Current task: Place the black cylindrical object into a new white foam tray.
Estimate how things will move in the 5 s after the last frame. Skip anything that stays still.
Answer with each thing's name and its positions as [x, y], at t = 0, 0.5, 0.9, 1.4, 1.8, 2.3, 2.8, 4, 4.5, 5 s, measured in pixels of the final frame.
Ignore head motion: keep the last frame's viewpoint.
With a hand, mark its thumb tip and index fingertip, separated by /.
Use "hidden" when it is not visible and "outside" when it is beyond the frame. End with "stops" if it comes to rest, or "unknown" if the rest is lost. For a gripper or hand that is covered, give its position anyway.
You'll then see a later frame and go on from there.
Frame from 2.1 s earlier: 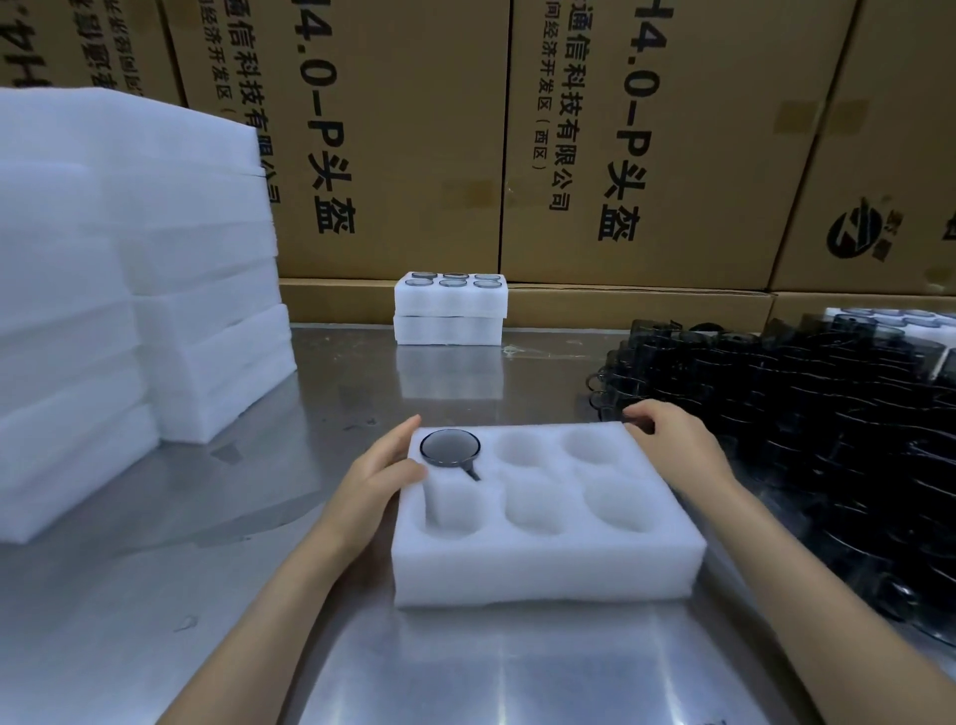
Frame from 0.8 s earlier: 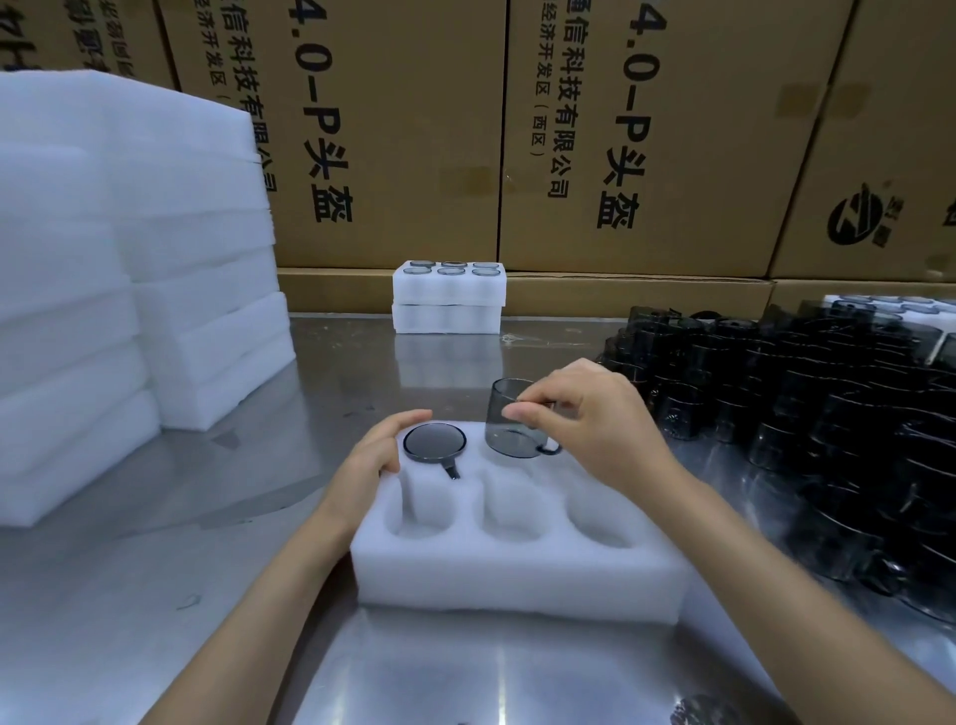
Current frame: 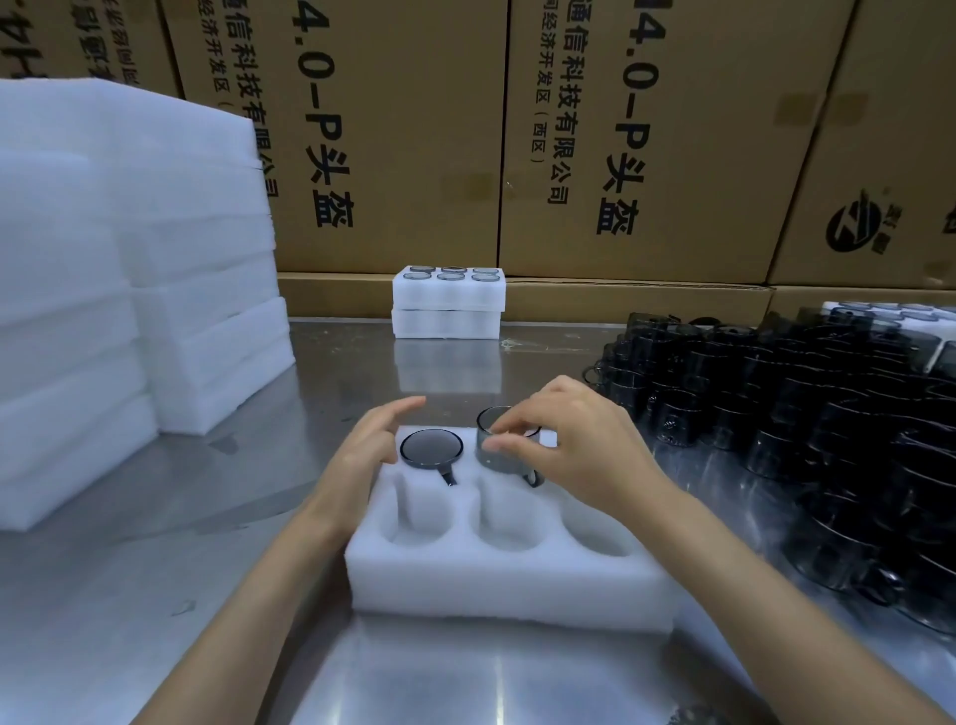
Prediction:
smoky black glass cup: hidden hidden hidden [669, 417] [651, 433] [643, 393] [582, 430] [586, 442] [582, 455] [580, 455]
left hand: [395, 457]/[431, 402] [440, 475]/[490, 405] [465, 476]/[494, 434] [424, 454]/[480, 435] [423, 452]/[468, 426] [422, 451]/[468, 423] [424, 449]/[468, 425] [552, 476]/[584, 415] [547, 482]/[580, 445] [541, 441]/[557, 434]
right hand: [485, 431]/[493, 437] [520, 447]/[504, 389] [514, 460]/[500, 421] [657, 420]/[672, 388] [618, 419]/[633, 418] [615, 379]/[636, 352] [546, 445]/[573, 396] [626, 446]/[585, 402] [616, 457]/[580, 442] [657, 443]/[655, 415]

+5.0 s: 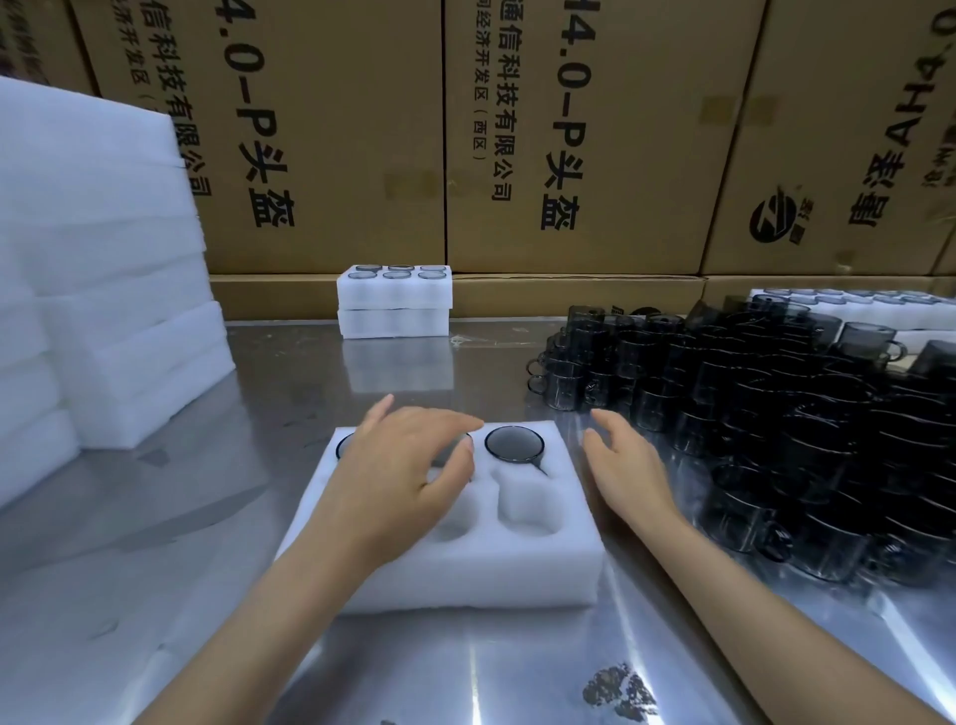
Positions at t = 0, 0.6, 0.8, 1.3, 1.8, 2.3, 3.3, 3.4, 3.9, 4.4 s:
smoky black glass cup: hidden [564, 400] [564, 406] [595, 441] [418, 433] [331, 488] [329, 514] [329, 521] [336, 512] [336, 512]
left hand: [466, 434]/[487, 426] [462, 439]/[482, 456] [460, 439]/[477, 453] [429, 428]/[447, 443] [275, 449]/[305, 446] [287, 464]/[315, 463] [278, 539]/[330, 490] [290, 552]/[332, 513] [303, 499]/[319, 443] [302, 420]/[339, 425]
right hand: [589, 429]/[589, 403] [556, 397]/[563, 370] [550, 402]/[558, 396] [564, 428]/[582, 444] [383, 409]/[389, 387] [279, 481]/[298, 449] [324, 570]/[350, 483] [316, 583]/[348, 487] [377, 482]/[364, 438] [584, 338]/[587, 312]

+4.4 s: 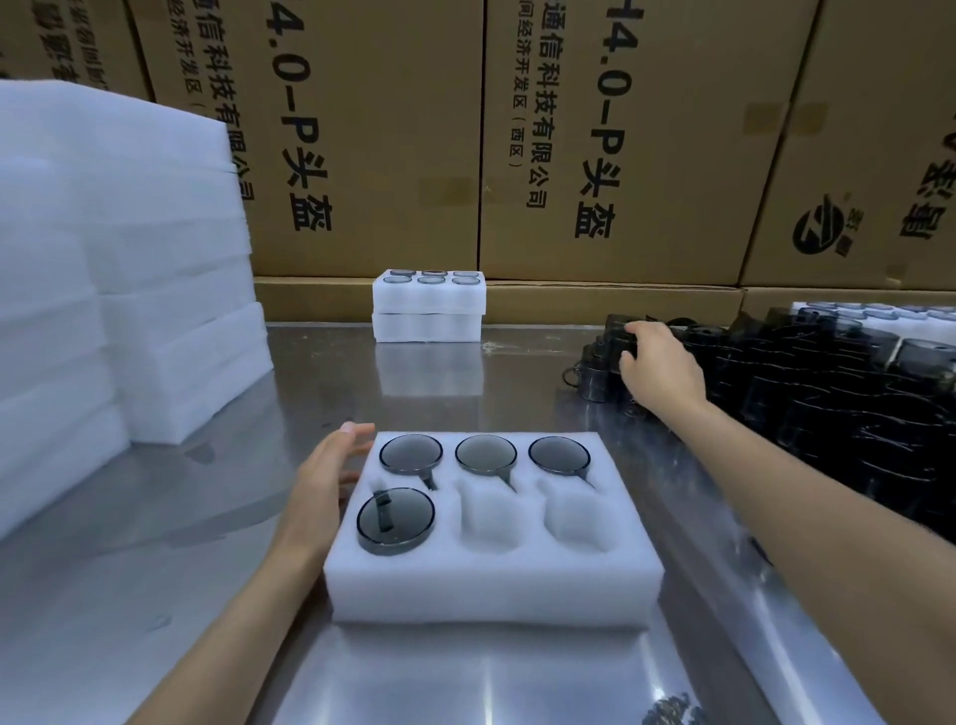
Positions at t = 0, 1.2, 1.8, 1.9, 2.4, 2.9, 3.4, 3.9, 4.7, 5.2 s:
smoky black glass cup: [626, 338] [513, 446] [472, 492] [473, 492] [486, 505] [487, 513] [485, 526] stops
smoky black glass cup: hidden hidden hidden hidden [597, 379] [597, 379] [597, 379] [597, 379] [584, 395] [606, 409]
left hand: [349, 423]/[384, 429] [347, 415]/[391, 430] [350, 417]/[391, 429] [352, 415]/[394, 430] [403, 442]/[421, 410] [456, 549]/[481, 531] [466, 584]/[478, 554] [313, 441]/[359, 428] [298, 437]/[353, 443] [295, 435]/[352, 445]
right hand: [629, 348]/[631, 322] [501, 417]/[522, 431] [405, 514]/[457, 488] [405, 517]/[460, 490] [515, 470]/[493, 414] [511, 528]/[475, 480] [484, 565]/[470, 484] [613, 417]/[609, 430] [583, 383]/[591, 384] [599, 369]/[610, 397]

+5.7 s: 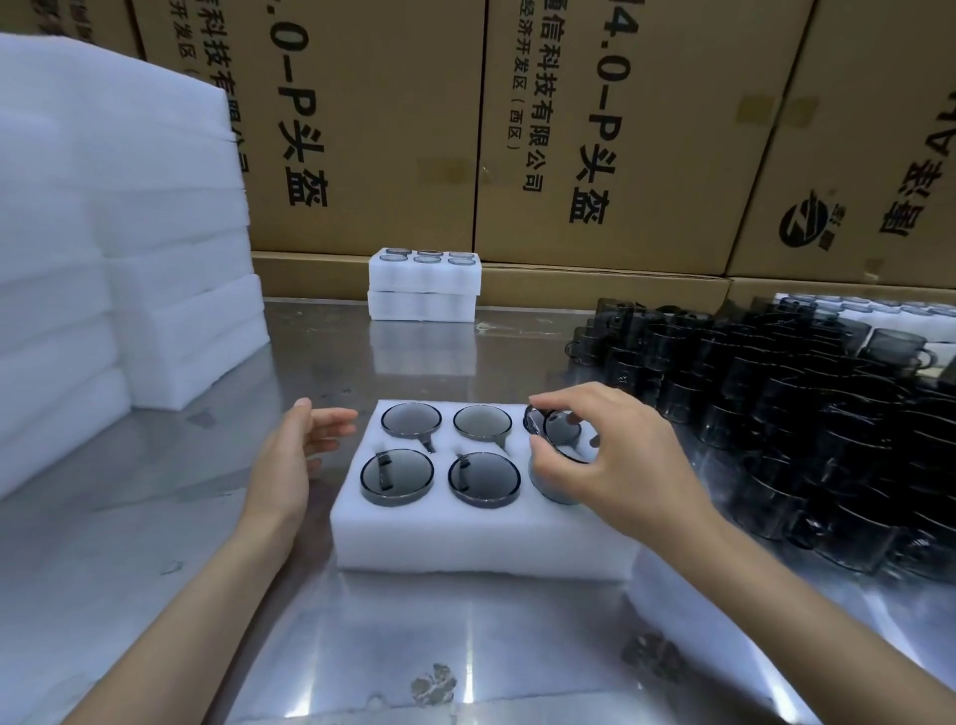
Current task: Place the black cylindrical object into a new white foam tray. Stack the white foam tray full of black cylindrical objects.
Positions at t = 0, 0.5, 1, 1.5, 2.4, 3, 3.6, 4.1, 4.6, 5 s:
white foam tray: [487, 493] [487, 493] [487, 493] [487, 493] [473, 469] [469, 377] [442, 239] [427, 235] stops
smoky black glass cup: [411, 420] [411, 420] [411, 420] [411, 420] [403, 403] [405, 346] [398, 205] [396, 218] stops
smoky black glass cup: [482, 422] [482, 422] [482, 422] [482, 422] [471, 404] [457, 344] [442, 214] [429, 219] stops
smoky black glass cup: [550, 423] [550, 423] [550, 423] [550, 423] [544, 404] [505, 335] [477, 219] [461, 219] stops
smoky black glass cup: [397, 475] [397, 475] [397, 475] [397, 475] [384, 447] [406, 371] [400, 220] stops
smoky black glass cup: [484, 478] [484, 478] [484, 478] [484, 478] [467, 449] [466, 366] [446, 228] [425, 223] [429, 224] [432, 225]
smoky black glass cup: [565, 456] [569, 469] [575, 468] [566, 479] [550, 451] [523, 360] [491, 237] [462, 224] stops
left hand: [300, 399]/[353, 412] [312, 397]/[366, 419] [428, 449]/[454, 414] [533, 580]/[542, 496] [393, 447]/[411, 427] [408, 375]/[410, 345] [365, 336]/[384, 334] [376, 353]/[390, 345] [380, 355]/[394, 345] [377, 334]/[391, 339]
right hand: [533, 439]/[527, 403] [532, 464]/[525, 430] [615, 481]/[592, 414] [587, 505]/[550, 455] [603, 473]/[567, 439] [513, 364]/[508, 386] [479, 242]/[473, 258] [447, 218]/[455, 240] [457, 241]/[448, 268] [443, 317]/[434, 328]

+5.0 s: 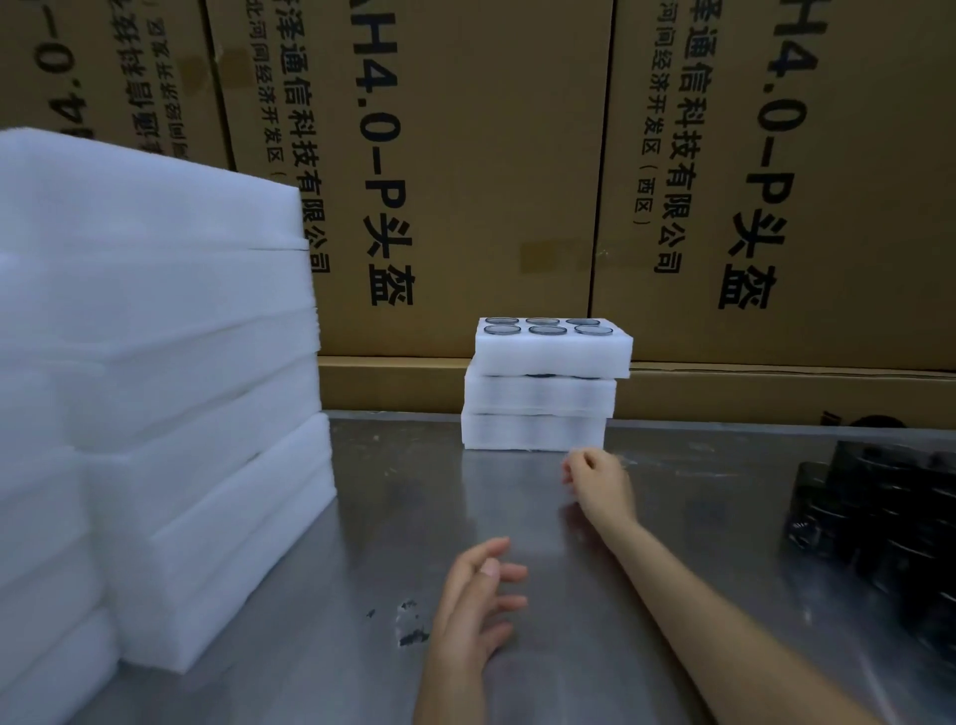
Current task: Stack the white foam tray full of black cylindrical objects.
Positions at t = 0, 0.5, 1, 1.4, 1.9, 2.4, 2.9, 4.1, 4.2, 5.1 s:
white foam tray: [18, 314] [18, 314] [18, 314] outside outside outside outside hidden hidden hidden
left hand: [497, 540]/[517, 543] [542, 680]/[580, 706] outside outside outside unknown
right hand: [568, 458]/[558, 478] [641, 680]/outside outside outside outside outside outside outside outside outside

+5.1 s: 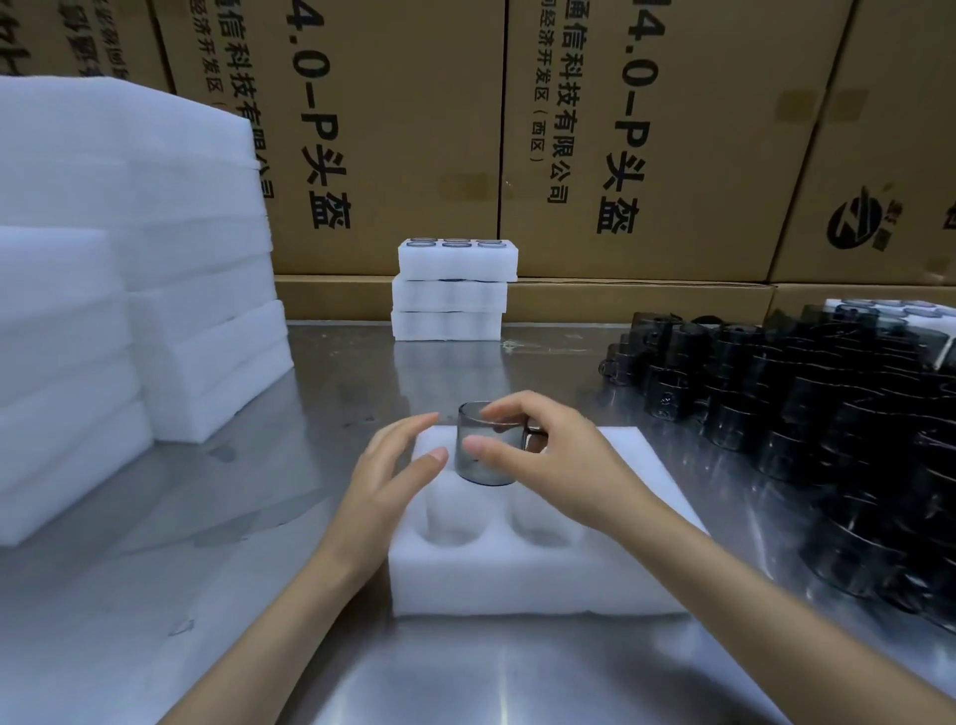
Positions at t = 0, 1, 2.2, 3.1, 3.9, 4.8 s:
smoky black glass cup: [490, 444] [459, 436] [463, 453] stops
smoky black glass cup: hidden hidden [676, 391] [665, 413] [548, 422] [546, 435]
left hand: [449, 443]/[446, 413] [443, 440]/[444, 410] [407, 434]/[434, 421] [441, 471]/[457, 437] [450, 470]/[461, 431] [532, 480]/[537, 398]
right hand: [465, 439]/[477, 419] [494, 430]/[470, 391] [559, 393]/[546, 365] [638, 411]/[660, 406] [520, 431]/[532, 363] [567, 410]/[543, 370]

